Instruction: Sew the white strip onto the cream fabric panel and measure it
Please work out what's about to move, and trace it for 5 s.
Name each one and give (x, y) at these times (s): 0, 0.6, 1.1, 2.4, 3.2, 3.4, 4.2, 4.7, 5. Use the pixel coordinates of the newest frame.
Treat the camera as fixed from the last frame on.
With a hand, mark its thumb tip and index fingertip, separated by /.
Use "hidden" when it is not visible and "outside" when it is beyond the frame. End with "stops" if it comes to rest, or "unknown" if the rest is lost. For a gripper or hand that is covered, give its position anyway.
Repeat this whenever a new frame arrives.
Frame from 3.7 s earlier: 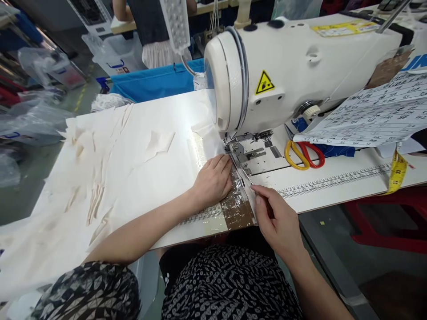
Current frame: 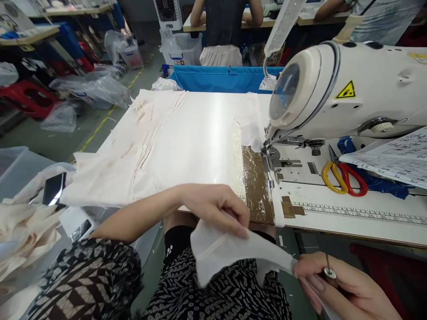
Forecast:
wooden-handled awl: (330, 272) (321, 259) (303, 248) (335, 282) (322, 273) (318, 266) (305, 235) (296, 218) (286, 221)
cream fabric panel: (240, 249) (257, 211) (248, 198) (265, 207) (265, 203) (264, 199) (266, 185) (265, 182) (261, 185)
left hand: (248, 245)/(242, 248) (242, 186)/(237, 180) (234, 157)/(243, 157) (263, 180)/(263, 161) (262, 175)/(264, 165) (263, 177)/(265, 167) (263, 178)/(266, 166) (262, 174)/(265, 163) (258, 170)/(263, 163)
right hand: (309, 267)/(295, 274) (306, 258)/(292, 253) (293, 245)/(278, 239) (322, 283)/(305, 272) (310, 268)/(293, 256) (307, 265)/(291, 253) (296, 233)/(283, 225) (289, 218)/(277, 211) (278, 218)/(267, 215)

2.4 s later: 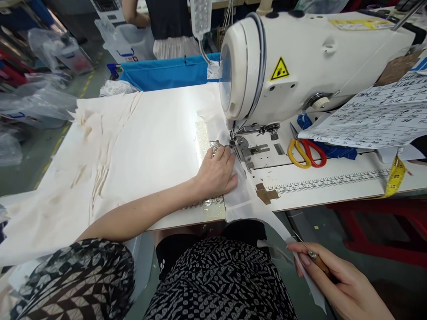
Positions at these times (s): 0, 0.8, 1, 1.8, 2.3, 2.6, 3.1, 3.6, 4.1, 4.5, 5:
wooden-handled awl: (312, 255) (300, 251) (295, 245) (280, 219) (270, 204) (262, 211) (264, 215) (266, 214) (269, 214) (283, 214) (259, 189)
cream fabric panel: (246, 197) (246, 191) (244, 187) (243, 173) (242, 170) (240, 173) (240, 178) (239, 178) (243, 178) (248, 205) (244, 182)
narrow white strip: (250, 180) (250, 180) (250, 180) (250, 180) (250, 180) (250, 187) (251, 187) (251, 187) (252, 187) (255, 177) (253, 171)
left hand: (236, 173)/(233, 154) (234, 168)/(235, 157) (235, 171)/(237, 159) (236, 171)/(237, 158) (234, 167)/(235, 156) (229, 164)/(234, 155) (230, 162)/(233, 150) (233, 168)/(236, 156) (232, 168)/(236, 155) (226, 155)/(232, 153) (227, 149)/(228, 151)
right hand: (301, 260)/(288, 252) (290, 249)/(274, 241) (286, 247)/(272, 239) (272, 220)/(260, 215) (264, 207)/(254, 201) (253, 211)/(245, 208) (256, 214)/(248, 211) (259, 214)/(250, 211) (263, 215)/(252, 209) (264, 217)/(250, 203) (257, 194)/(250, 186)

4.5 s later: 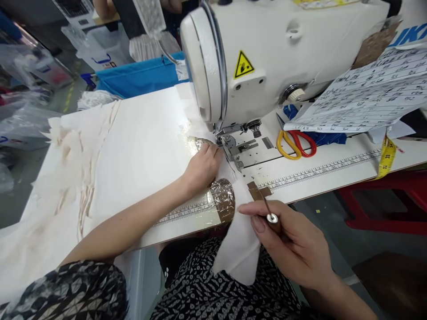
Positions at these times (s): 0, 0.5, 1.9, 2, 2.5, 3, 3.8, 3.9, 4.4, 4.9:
wooden-handled awl: (272, 219) (249, 191) (231, 162) (231, 163) (261, 225) (268, 222) (259, 217) (259, 214) (253, 200) (245, 186)
cream fabric panel: (239, 209) (234, 184) (225, 173) (225, 174) (241, 193) (243, 196) (239, 205) (242, 205) (237, 200) (230, 189)
narrow white strip: (241, 181) (240, 173) hidden hidden (242, 184) stops
left hand: (214, 157)/(220, 154) (215, 150)/(216, 152) (214, 149)/(213, 152) (215, 149)/(215, 152) (215, 159)/(224, 160) (217, 166)/(225, 156) (213, 164)/(225, 155) (214, 161)/(225, 154) stops
right hand: (253, 222)/(238, 210) (247, 196)/(240, 188) (235, 168)/(230, 161) (234, 168)/(230, 161) (261, 224)/(248, 219) (266, 229)/(255, 221) (251, 222)/(243, 215) (253, 219)/(246, 211) (249, 207)/(242, 200) (243, 193)/(235, 185)

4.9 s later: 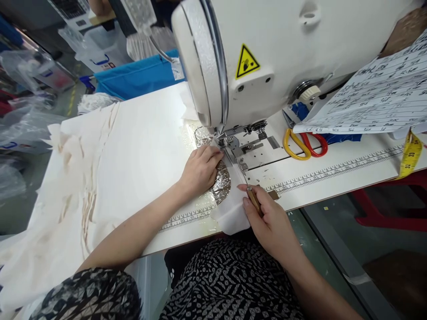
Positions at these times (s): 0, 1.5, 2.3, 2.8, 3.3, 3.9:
wooden-handled awl: (250, 190) (238, 191) (236, 168) stops
cream fabric panel: (234, 194) (227, 192) (221, 174) (220, 174) (220, 174) (222, 176)
left hand: (214, 162)/(225, 157) (220, 151)/(223, 151) (216, 150)/(217, 154) (216, 151)/(217, 153) (211, 152)/(213, 153) (209, 154)/(222, 155)
right hand: (247, 199)/(239, 190) (235, 196)/(228, 183) (238, 172)/(234, 165) (238, 172)/(234, 165) (237, 173)/(233, 164) (240, 175)/(237, 164)

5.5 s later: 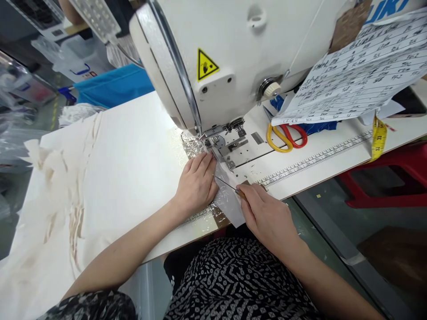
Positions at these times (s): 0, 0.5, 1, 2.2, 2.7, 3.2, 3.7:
wooden-handled awl: (238, 191) (233, 187) (225, 178) (258, 184) (257, 184) (240, 185) hidden
cream fabric panel: (226, 193) (222, 181) (213, 175) (193, 150) (191, 146) (188, 139) (188, 138)
narrow white strip: (232, 179) (232, 179) (232, 179) (232, 179) (232, 179) (231, 186) (217, 166)
left hand: (214, 177)/(216, 159) (215, 177)/(218, 160) (206, 166)/(211, 153) (219, 179)/(218, 161) (220, 179)/(218, 161) (214, 169)/(214, 155) (210, 167)/(213, 154)
right hand: (246, 195)/(239, 191) (240, 191)/(233, 186) (231, 185)/(226, 180) (259, 192)/(256, 185) (260, 191)/(256, 184) (244, 192)/(237, 177) (217, 180)/(215, 172)

